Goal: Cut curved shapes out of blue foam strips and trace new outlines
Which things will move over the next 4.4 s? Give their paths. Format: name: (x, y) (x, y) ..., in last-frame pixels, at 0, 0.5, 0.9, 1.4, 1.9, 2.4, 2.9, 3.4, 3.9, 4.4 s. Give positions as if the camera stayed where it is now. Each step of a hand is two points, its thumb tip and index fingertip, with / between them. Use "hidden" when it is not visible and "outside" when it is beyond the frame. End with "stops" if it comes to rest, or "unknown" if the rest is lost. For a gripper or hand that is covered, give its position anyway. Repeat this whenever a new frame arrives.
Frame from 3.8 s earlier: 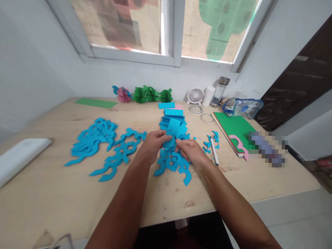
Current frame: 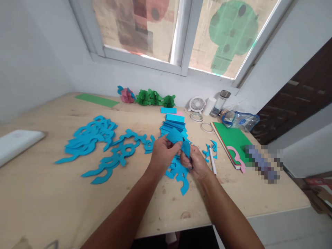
small dark scissors: (190, 158) (189, 158) (189, 159) (189, 158) (189, 157) (188, 155) (187, 153) (186, 151) (185, 150) (184, 148)

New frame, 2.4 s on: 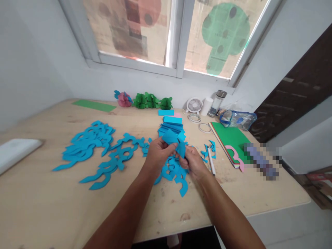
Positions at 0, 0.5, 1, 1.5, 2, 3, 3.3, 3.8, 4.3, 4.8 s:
blue foam strip: (175, 140) (175, 143) (175, 143) (175, 143) (175, 145) (175, 146) (174, 148) (172, 149) stops
small dark scissors: (185, 156) (184, 154) (183, 153) (182, 151) stops
right hand: (181, 146)/(184, 160) (180, 145)/(183, 160) (179, 145)/(180, 159) (180, 144)/(180, 159) (179, 144)/(183, 158) (180, 143)/(183, 157) (179, 144)/(183, 158) (179, 143)/(179, 157) stops

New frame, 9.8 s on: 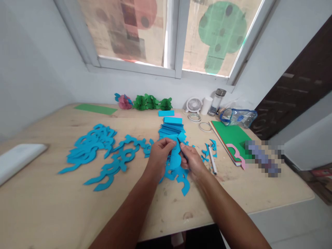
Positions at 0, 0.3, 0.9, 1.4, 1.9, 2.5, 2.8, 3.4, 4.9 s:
small dark scissors: (182, 150) (181, 150) (179, 149) (179, 150) (181, 143) (179, 147) stops
right hand: (180, 143)/(184, 157) (180, 143)/(183, 159) (178, 144)/(178, 157) (178, 144)/(178, 158) (180, 143)/(178, 153) (180, 145)/(179, 157) stops

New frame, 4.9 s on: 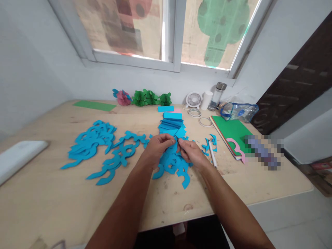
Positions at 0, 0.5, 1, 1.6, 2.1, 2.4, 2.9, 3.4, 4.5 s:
blue foam strip: (172, 147) (172, 147) (172, 147) (177, 143) (177, 141) (179, 138) (173, 133) stops
small dark scissors: (178, 141) (178, 142) (179, 142) (187, 139) (187, 139) (192, 136) (189, 141) (181, 147) (180, 144)
left hand: (178, 141)/(175, 144) (178, 142)/(175, 144) (178, 142)/(175, 145) (178, 138)/(173, 139) (173, 135)/(168, 139) (180, 141)/(176, 143) (172, 132)/(169, 136) stops
right hand: (178, 138)/(178, 152) (178, 138)/(178, 152) (177, 138)/(179, 152) (177, 142)/(182, 145) (178, 143)/(184, 146) (183, 138)/(189, 144) (188, 133)/(182, 140) (180, 137)/(177, 152) (179, 137)/(175, 146)

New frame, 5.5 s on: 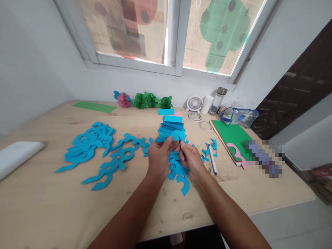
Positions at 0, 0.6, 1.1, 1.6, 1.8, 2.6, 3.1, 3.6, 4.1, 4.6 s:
small dark scissors: (181, 147) (181, 145) (180, 147) (179, 147) (179, 147) (177, 148) (176, 148) (176, 149) stops
left hand: (175, 137)/(174, 139) (175, 138)/(172, 139) (173, 138)/(171, 140) (172, 138)/(169, 141) (173, 139)/(170, 140) (170, 138)/(165, 143) (171, 138)/(164, 144) stops
right hand: (181, 141)/(177, 151) (181, 141)/(177, 152) (180, 142)/(177, 153) (179, 143)/(176, 154) (179, 143)/(176, 154) (176, 146)/(174, 157) (174, 146)/(174, 158) (174, 147)/(174, 159) stops

